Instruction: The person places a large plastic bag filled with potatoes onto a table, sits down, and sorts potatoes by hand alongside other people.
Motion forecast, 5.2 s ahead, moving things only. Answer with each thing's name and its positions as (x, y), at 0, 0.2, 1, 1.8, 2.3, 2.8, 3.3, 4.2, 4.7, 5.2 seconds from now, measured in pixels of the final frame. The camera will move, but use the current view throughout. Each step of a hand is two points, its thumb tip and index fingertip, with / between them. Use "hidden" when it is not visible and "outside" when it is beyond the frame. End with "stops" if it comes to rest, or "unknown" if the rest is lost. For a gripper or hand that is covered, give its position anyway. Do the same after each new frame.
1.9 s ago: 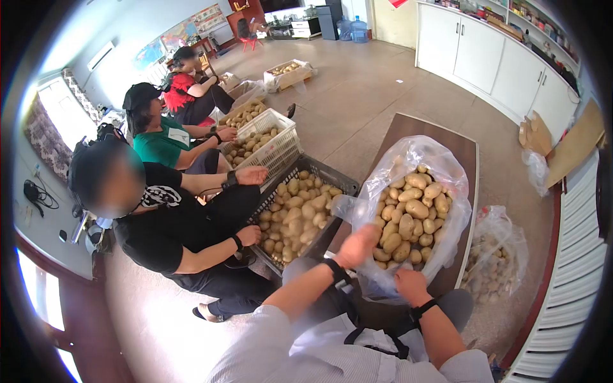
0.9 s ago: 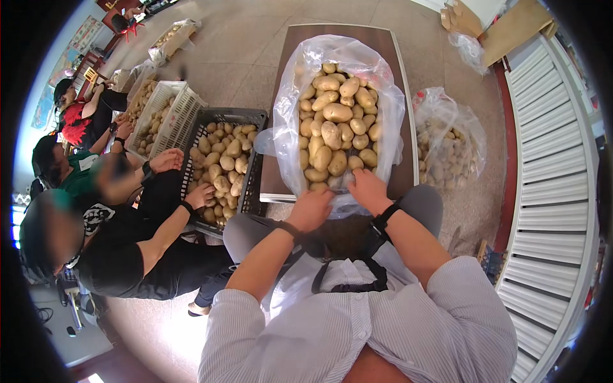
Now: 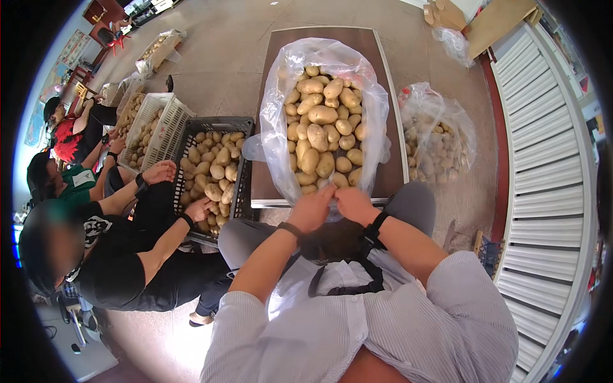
small round potato: (340, 180) (338, 179) (300, 192) (213, 181) (204, 194) hidden hidden hidden hidden hidden
oval yellow potato: hidden hidden hidden hidden hidden hidden hidden (342, 167) (322, 176) (280, 163)
left hand: (326, 205)/(332, 187) (324, 208)/(331, 195) (312, 183)/(312, 180) (206, 171)/(211, 171) (200, 186)/(204, 184) (198, 192)/(201, 189) (207, 193)/(206, 195) (235, 165)/(235, 161) (299, 175)/(304, 177) (263, 159)/(271, 158)
right hand: (340, 200)/(339, 200) (342, 184)/(342, 177) (328, 181)/(331, 164) outside outside (260, 260)/(234, 249) (347, 174)/(347, 163) (349, 183)/(355, 170) (319, 180)/(318, 163) (329, 171)/(333, 154)

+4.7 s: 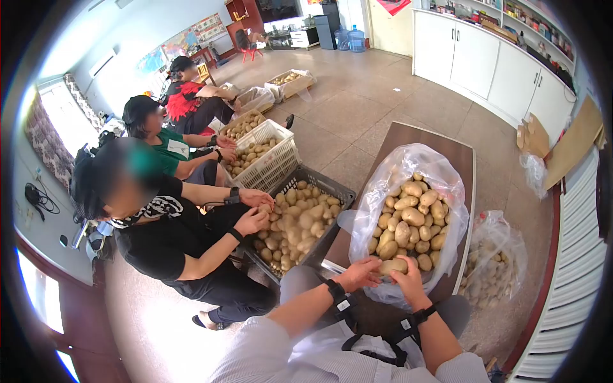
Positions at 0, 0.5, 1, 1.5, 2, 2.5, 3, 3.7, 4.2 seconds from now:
oval yellow potato: (393, 267) (366, 243) hidden hidden hidden hidden hidden hidden hidden
small round potato: (424, 262) (424, 262) (424, 262) (424, 262) (424, 261) (385, 263) (340, 235) hidden hidden
left hand: (379, 258)/(381, 262) (359, 234)/(363, 236) (300, 216)/(302, 216) (301, 234)/(296, 229) (300, 223)/(301, 226) (370, 253)/(374, 259) (337, 224)/(343, 227) (298, 227)/(299, 229) (303, 217)/(305, 219)
right hand: (393, 269)/(397, 255) (402, 266)/(410, 253) (406, 269)/(411, 256) (405, 273)/(409, 259) (413, 262)/(415, 255) (381, 269)/(389, 255) (412, 264)/(421, 251) (410, 272)/(417, 256) (410, 264)/(419, 251)

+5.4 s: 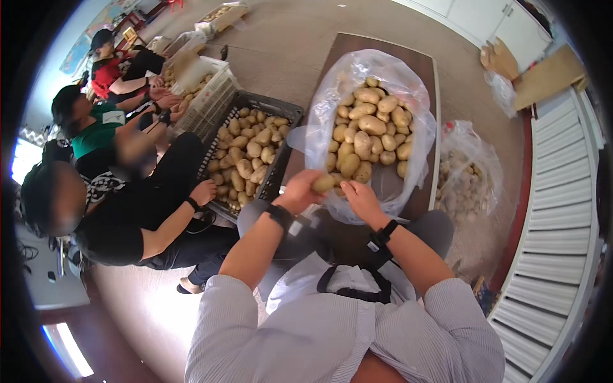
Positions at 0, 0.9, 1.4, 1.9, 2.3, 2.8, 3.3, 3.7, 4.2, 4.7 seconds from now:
oval tan potato: hidden hidden (348, 169) (352, 170) (328, 178) (276, 155) hidden hidden hidden hidden
left hand: (320, 172)/(325, 174) (243, 171)/(242, 174) (252, 169)/(246, 167) (294, 156)/(295, 153) (322, 167)/(330, 171) (266, 144)/(271, 146) (241, 163)/(245, 162) (246, 172)/(239, 175) (264, 147)/(265, 143) (317, 171)/(317, 170)
right hand: (344, 182)/(347, 187) (349, 176)/(345, 161) (348, 181)/(344, 168) (348, 180)/(352, 164) (328, 183)/(332, 165) (358, 182)/(356, 170) (363, 187)/(363, 171) (367, 183)/(367, 167) (364, 187)/(370, 167) (363, 184)/(374, 169)

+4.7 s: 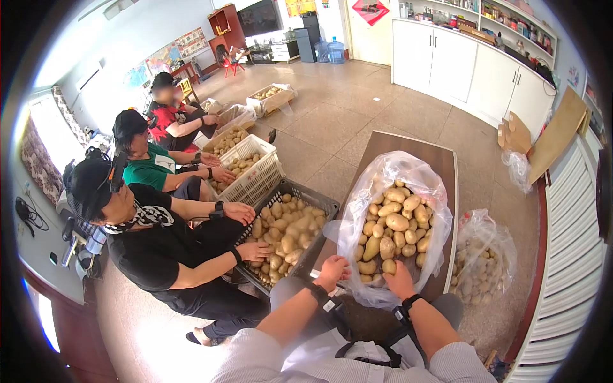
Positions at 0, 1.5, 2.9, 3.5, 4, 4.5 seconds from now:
oval yellow potato: (389, 267) (312, 243) hidden hidden hidden hidden
left hand: (346, 258)/(347, 258) (304, 230)/(313, 234) (277, 243)/(284, 242) (289, 237)/(293, 238) (254, 218)/(257, 223) (253, 218)/(257, 225)
right hand: (385, 272)/(396, 259) (378, 258)/(379, 241) (395, 271)/(396, 258) stops

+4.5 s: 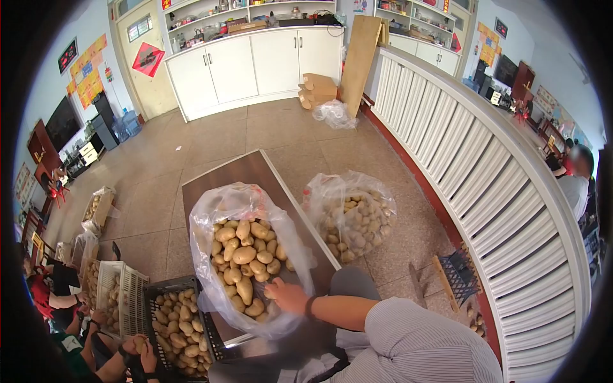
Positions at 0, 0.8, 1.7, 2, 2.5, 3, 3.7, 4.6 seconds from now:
oblong tan potato: (270, 290) (271, 292) (269, 289) (254, 309) (228, 322) hidden hidden hidden
plump yellow potato: hidden hidden hidden hidden hidden hidden (278, 253) (273, 282)
left hand: (141, 348)/(148, 351) (153, 359)/(162, 364) (224, 306)/(231, 304) (247, 314)/(255, 309) (219, 316)/(223, 311) (176, 332)/(182, 332) (176, 342)/(184, 342) (179, 329)/(182, 329)
right hand: (277, 297)/(267, 285) (280, 298)/(271, 285) (267, 292)/(272, 282) (255, 301)/(260, 305) (253, 309)/(260, 309) (269, 299)/(269, 293) (278, 263)/(276, 242) (281, 293)/(274, 271)

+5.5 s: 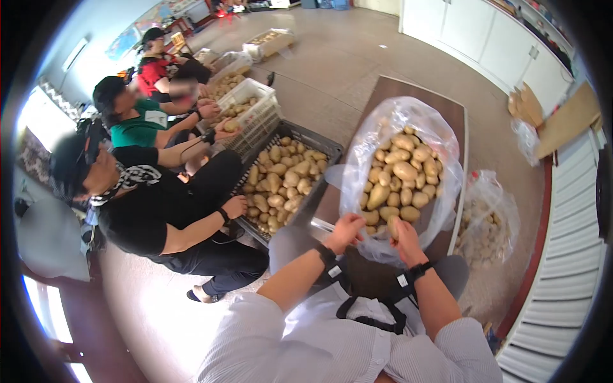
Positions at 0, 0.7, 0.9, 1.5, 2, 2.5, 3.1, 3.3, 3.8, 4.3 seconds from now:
plump yellow potato: (394, 227) (353, 210) (325, 187) hidden hidden hidden hidden hidden hidden hidden
long yellow potato: hidden hidden (402, 222) (402, 222) (402, 222) (402, 222) (406, 219) (406, 218) (375, 219) (344, 207)
left hand: (363, 216)/(362, 216) (346, 196)/(353, 201) (316, 176)/(325, 179) (286, 184)/(288, 184) (291, 192)/(285, 194) (295, 191)/(279, 191) (276, 179)/(278, 181) (292, 176)/(295, 175) (362, 208)/(364, 208) (341, 192)/(347, 194)
right hand: (396, 218)/(392, 223) (396, 214)/(402, 206) (407, 222)/(415, 207) (402, 229)/(407, 211) (400, 230)/(407, 212) (400, 230)/(408, 214) (398, 218)/(411, 209) (402, 212)/(410, 208) (380, 210)/(376, 222) (384, 214)/(384, 212)

